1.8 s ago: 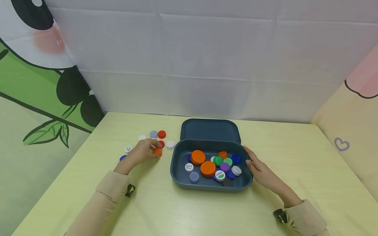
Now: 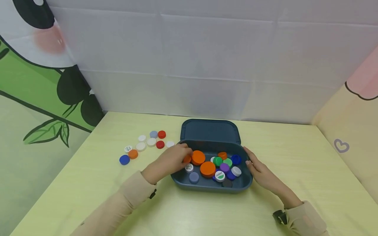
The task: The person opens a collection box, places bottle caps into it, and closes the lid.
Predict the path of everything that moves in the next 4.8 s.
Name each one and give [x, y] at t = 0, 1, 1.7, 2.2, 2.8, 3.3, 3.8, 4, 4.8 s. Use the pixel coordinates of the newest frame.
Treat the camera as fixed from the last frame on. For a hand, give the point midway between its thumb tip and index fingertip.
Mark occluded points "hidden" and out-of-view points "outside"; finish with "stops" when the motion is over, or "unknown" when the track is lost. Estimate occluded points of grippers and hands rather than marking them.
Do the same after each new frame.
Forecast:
red bottle cap: [160, 144] [160, 144] hidden hidden [161, 144] [161, 144] [161, 144] [163, 142] [190, 157]
left hand: [185, 160] [185, 158] [174, 141] [161, 139] [158, 142] [158, 145] [159, 143] [160, 142] [188, 159]

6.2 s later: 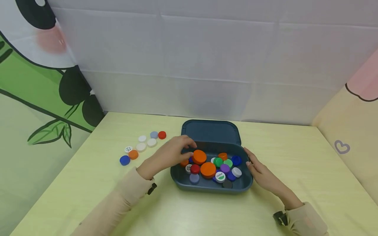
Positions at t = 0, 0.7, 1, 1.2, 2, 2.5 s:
left hand: [189, 152] [172, 135] [173, 134] [173, 136] [173, 136] [169, 137]
right hand: [239, 155] [240, 148] [242, 142] unknown

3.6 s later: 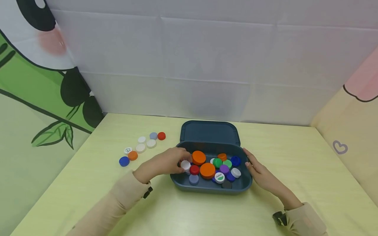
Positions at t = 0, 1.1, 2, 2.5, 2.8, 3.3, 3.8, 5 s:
dark blue bottle cap: [124, 161] [124, 161] [124, 161] [124, 161] [124, 161] [126, 159] [126, 158] [179, 147]
left hand: [183, 166] [181, 170] [170, 147] [141, 142] [131, 149] [125, 158] [124, 158] [176, 149]

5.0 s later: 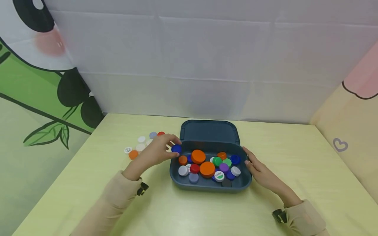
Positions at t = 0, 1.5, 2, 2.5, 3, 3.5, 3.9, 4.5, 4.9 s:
dark blue bottle cap: [177, 149] [192, 155] [190, 160] stops
small orange bottle cap: [133, 155] [133, 155] [133, 155] [133, 155] [133, 155] [133, 154] [133, 153] [136, 150] [147, 143]
left hand: [174, 150] [190, 156] [180, 144] [154, 141] [138, 147] [133, 150] [132, 152] [135, 149] [147, 143]

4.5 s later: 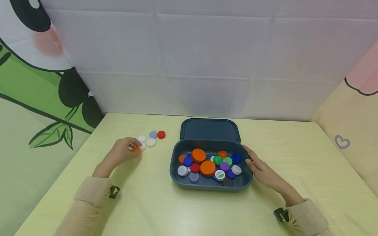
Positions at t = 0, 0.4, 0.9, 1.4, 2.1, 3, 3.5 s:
small orange bottle cap: [136, 150] [147, 143] [172, 144] [186, 160] [189, 173] stops
left hand: [135, 150] [146, 144] [172, 145] [188, 161] [190, 173] [189, 169] [168, 145]

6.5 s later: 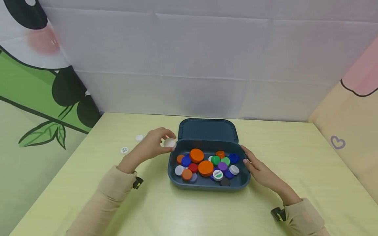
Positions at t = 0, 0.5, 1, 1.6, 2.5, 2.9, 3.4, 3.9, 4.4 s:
wide off-white bottle cap: [170, 144] [191, 157] [197, 162] stops
white bottle cap with dark print: [124, 150] [124, 150] [124, 150] [124, 150] [124, 150] [124, 150] [124, 150] [126, 150] [131, 145]
left hand: [169, 144] [191, 158] [197, 163] [195, 160] [146, 139] [127, 142] [124, 146] [124, 149] [130, 145]

